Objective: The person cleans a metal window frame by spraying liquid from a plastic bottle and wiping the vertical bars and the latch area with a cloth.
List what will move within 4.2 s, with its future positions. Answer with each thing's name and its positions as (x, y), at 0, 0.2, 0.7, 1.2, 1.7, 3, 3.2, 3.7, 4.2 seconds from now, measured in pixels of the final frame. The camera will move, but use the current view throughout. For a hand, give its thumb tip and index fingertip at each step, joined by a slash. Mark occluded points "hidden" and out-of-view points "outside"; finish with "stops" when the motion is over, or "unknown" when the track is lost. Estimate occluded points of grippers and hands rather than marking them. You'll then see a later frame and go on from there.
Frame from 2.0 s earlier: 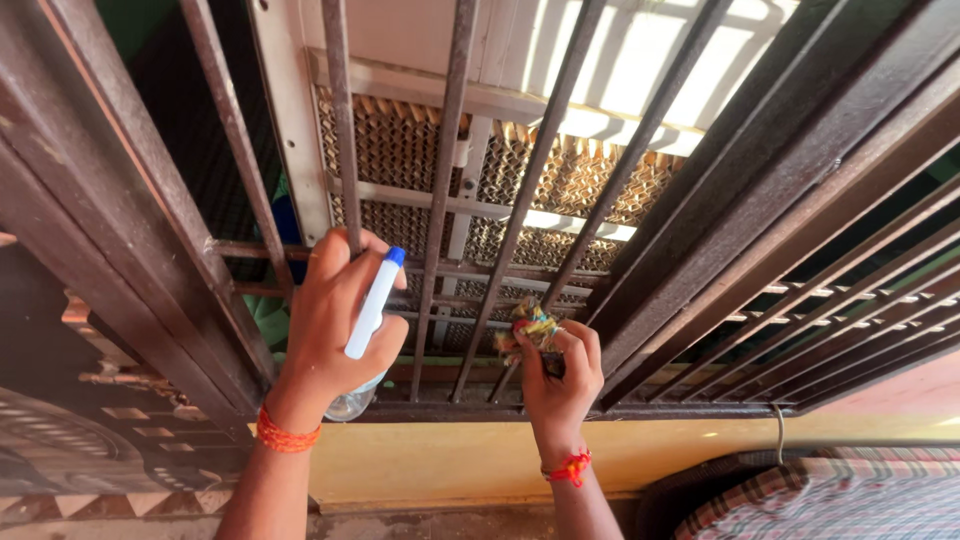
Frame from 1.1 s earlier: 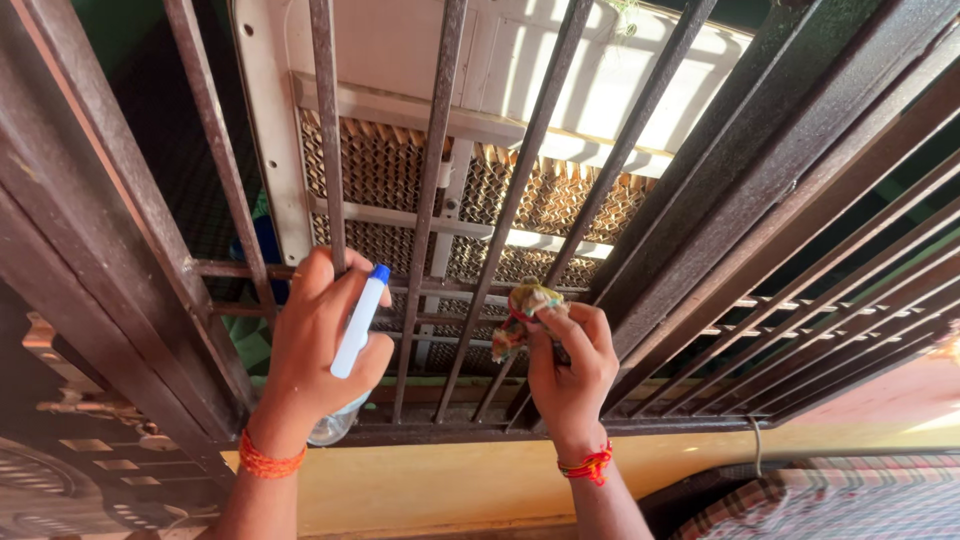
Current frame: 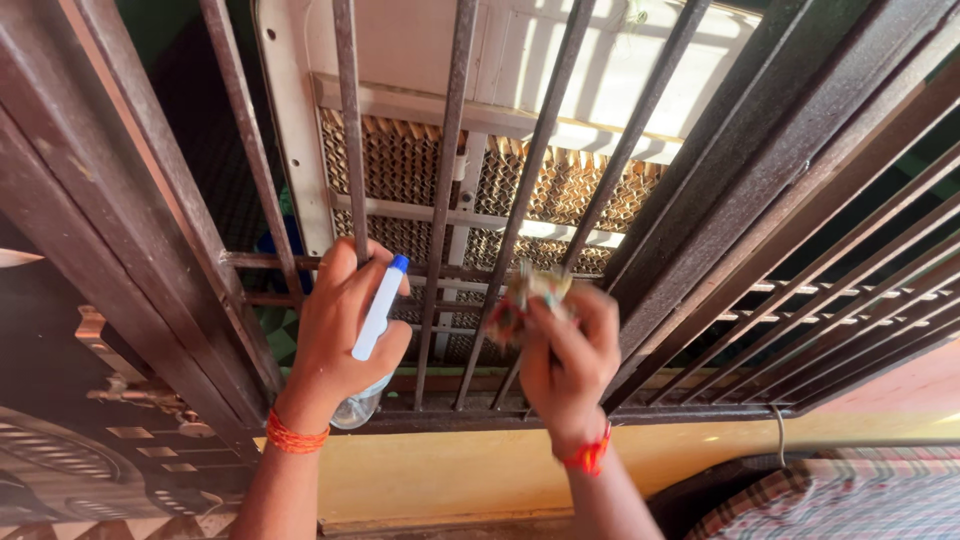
crumpled multicolored cloth: (528, 300) (511, 222) (479, 329) (465, 420) (677, 265) (662, 218) (685, 168) (634, 260) (677, 186)
right hand: (542, 308)/(534, 294) (522, 218)/(518, 198) (487, 333)/(483, 321) (472, 418)/(461, 402) (725, 249)/(746, 243) (617, 217)/(674, 188) (638, 172)/(665, 150) (596, 260)/(611, 243) (636, 191)/(681, 163)

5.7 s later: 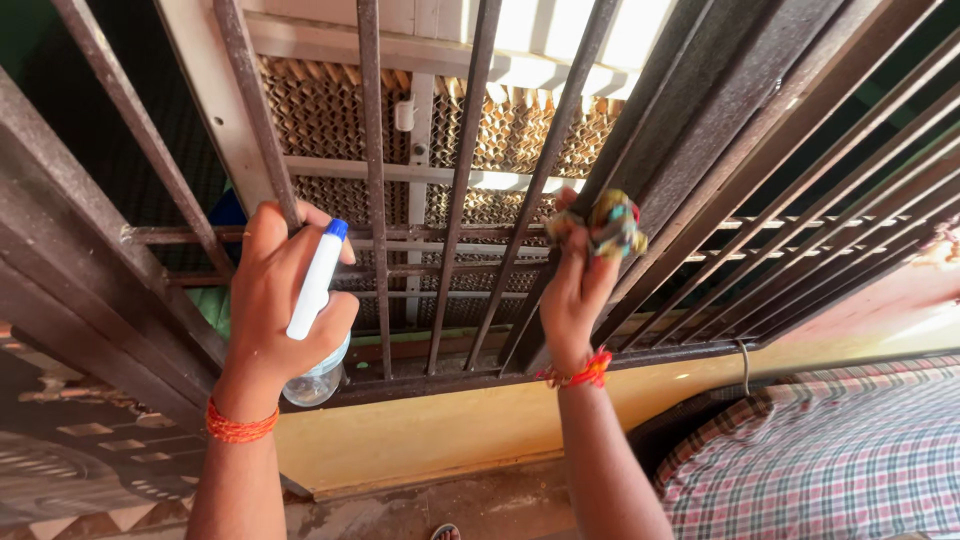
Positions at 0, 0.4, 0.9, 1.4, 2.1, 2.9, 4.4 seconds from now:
crumpled multicolored cloth: (605, 225) (582, 236) (571, 261) (532, 301) (538, 289) (527, 309) (546, 295)
right hand: (580, 237)/(591, 213) (549, 247)/(592, 204) (543, 253)/(570, 234) (507, 301)/(548, 269) (523, 288)/(559, 257) (513, 306)/(526, 278) (521, 274)/(537, 246)

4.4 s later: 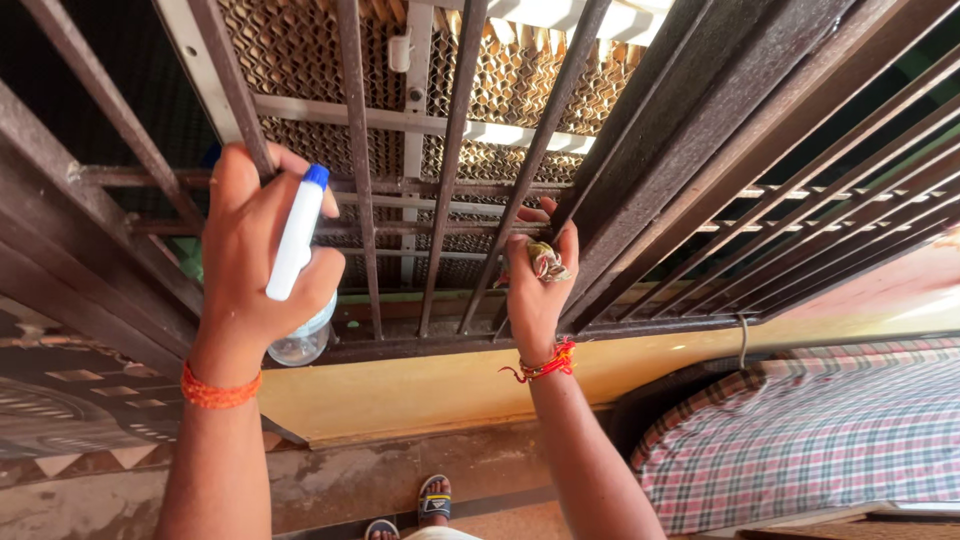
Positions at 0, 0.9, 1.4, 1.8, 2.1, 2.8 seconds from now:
crumpled multicolored cloth: (543, 261) (496, 319) (491, 330) (513, 355) (531, 433) (494, 353)
right hand: (517, 238)/(536, 208) (487, 299)/(489, 289) (490, 324)/(502, 291) (513, 363)/(514, 330) (541, 424)/(536, 415) (506, 368)/(507, 311)

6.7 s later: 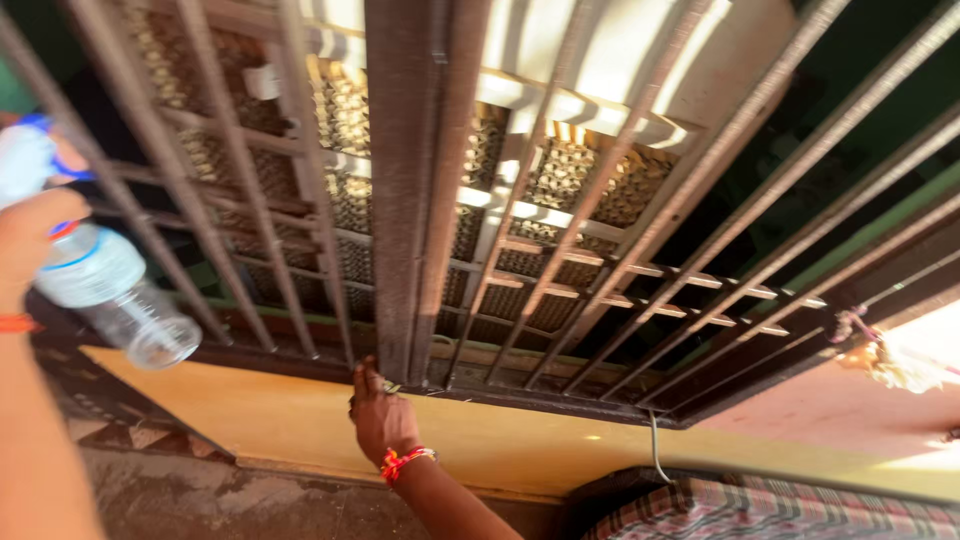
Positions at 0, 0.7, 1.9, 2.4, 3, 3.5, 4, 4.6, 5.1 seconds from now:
clear spray bottle with white and blue nozzle: (90, 262) (113, 266) outside (313, 469) (345, 515) outside (208, 510) (244, 364) (275, 308)
crumpled multicolored cloth: (378, 391) (406, 386) (380, 383) (410, 425) (445, 475) (440, 499) (438, 493) (433, 308) (384, 332)
left hand: (68, 227)/(49, 201) (143, 233)/(121, 202) (344, 539)/(312, 522) (349, 438)/(334, 430) (364, 499)/(362, 479) outside/(368, 536) (244, 488)/(216, 507) (272, 332)/(284, 299) (310, 275)/(319, 248)
right hand: (357, 408)/(364, 364) (406, 405)/(410, 360) (360, 399)/(372, 372) (392, 419)/(385, 407) (435, 489)/(436, 460) (436, 514)/(435, 490) (433, 507)/(433, 485) (452, 330)/(443, 322) (390, 356)/(387, 341)

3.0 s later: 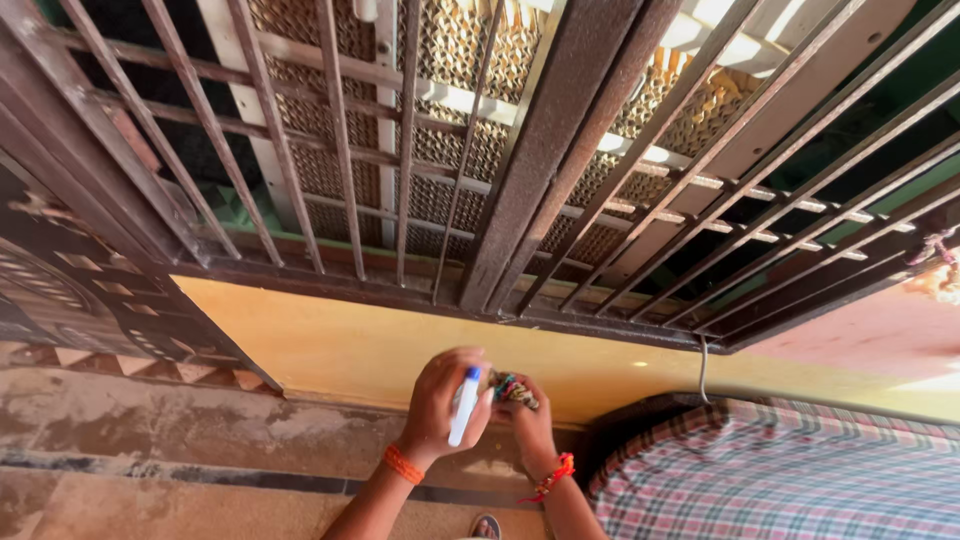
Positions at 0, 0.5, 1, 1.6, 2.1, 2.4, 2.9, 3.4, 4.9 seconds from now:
clear spray bottle with white and blue nozzle: (463, 405) (410, 470) (352, 392) (421, 241) (417, 202) (418, 200) (418, 204) (405, 196) (416, 205)
crumpled multicolored cloth: (513, 391) (500, 416) (498, 411) (577, 201) (504, 235) (585, 68) outside outside (499, 232)
left hand: (478, 392)/(477, 375) (447, 457)/(450, 440) (378, 376)/(360, 389) (442, 214)/(461, 179) (450, 171)/(461, 143) (449, 175)/(461, 145) (451, 183)/(459, 147) (439, 177)/(455, 142) (448, 182)/(456, 145)
right hand: (504, 403)/(503, 379) (497, 429)/(495, 409) (495, 423)/(493, 404) (592, 224)/(593, 212) (508, 259)/(510, 242) (608, 88)/(594, 81) (605, 31)/outside (555, 78)/outside (487, 263)/(473, 235)

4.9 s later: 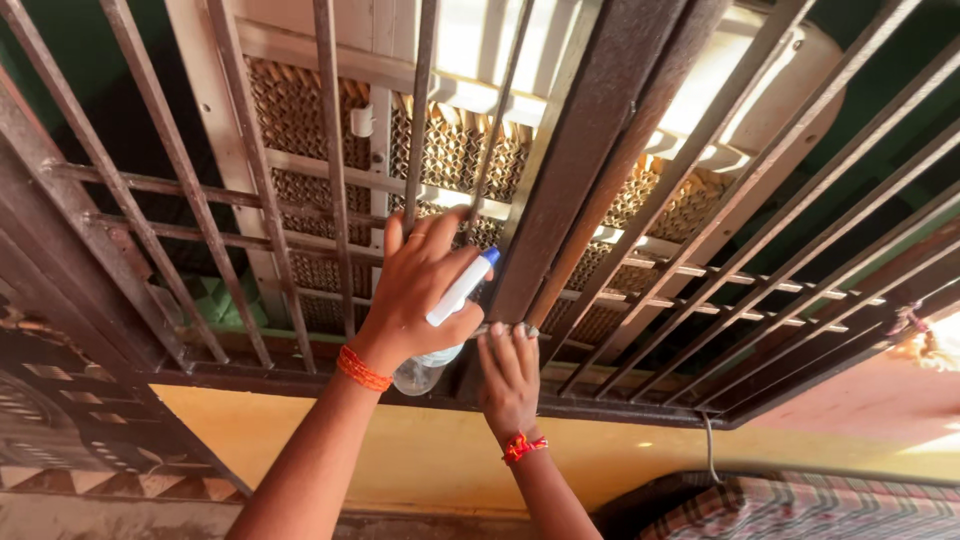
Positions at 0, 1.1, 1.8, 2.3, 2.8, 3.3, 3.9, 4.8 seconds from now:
clear spray bottle with white and blue nozzle: (442, 324) (456, 327) (462, 325) (462, 318) (456, 321) (464, 319) (466, 317) (467, 326)
crumpled multicolored cloth: (507, 330) (612, 190) (579, 200) (526, 300) (486, 393) (570, 260) (505, 361) (530, 323)
left hand: (471, 301)/(478, 269) (482, 299)/(492, 275) (484, 299)/(495, 279) (487, 295)/(493, 272) (483, 298)/(490, 276) (489, 295)/(499, 271) (492, 296)/(498, 275) (494, 301)/(502, 279)
right hand: (497, 360)/(483, 334) (628, 221)/(610, 203) (596, 235)/(572, 198) (524, 318)/(509, 301) (489, 412)/(475, 389) (584, 288)/(583, 271) (513, 379)/(499, 362) (548, 349)/(540, 324)

